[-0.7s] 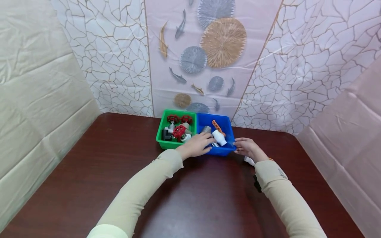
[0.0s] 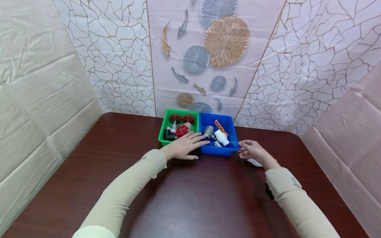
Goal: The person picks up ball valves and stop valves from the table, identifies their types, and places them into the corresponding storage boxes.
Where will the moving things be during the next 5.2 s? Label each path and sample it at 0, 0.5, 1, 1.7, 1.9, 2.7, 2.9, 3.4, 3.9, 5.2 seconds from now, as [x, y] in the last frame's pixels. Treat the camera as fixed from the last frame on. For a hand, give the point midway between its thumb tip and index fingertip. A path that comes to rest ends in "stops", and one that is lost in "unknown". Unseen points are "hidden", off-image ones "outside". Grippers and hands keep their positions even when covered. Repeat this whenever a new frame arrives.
white ball valve with orange handle: [255, 162] [255, 162] [255, 162] [256, 158] [256, 158] [257, 149] [256, 143] [237, 129] [221, 134] [214, 138]
right hand: [242, 144] [254, 141] [257, 149] [254, 153] [255, 154] [256, 146] [255, 139] [236, 128] [220, 132] [211, 138]

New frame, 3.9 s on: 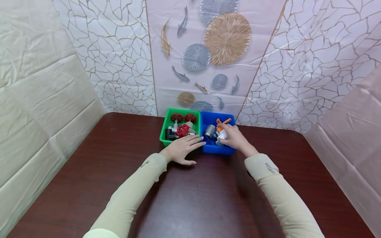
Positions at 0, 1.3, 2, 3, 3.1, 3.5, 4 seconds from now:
white ball valve with orange handle: [222, 134] [215, 137] stops
right hand: [222, 131] [213, 138] [213, 139] [213, 138] [213, 138] [215, 136] [220, 132]

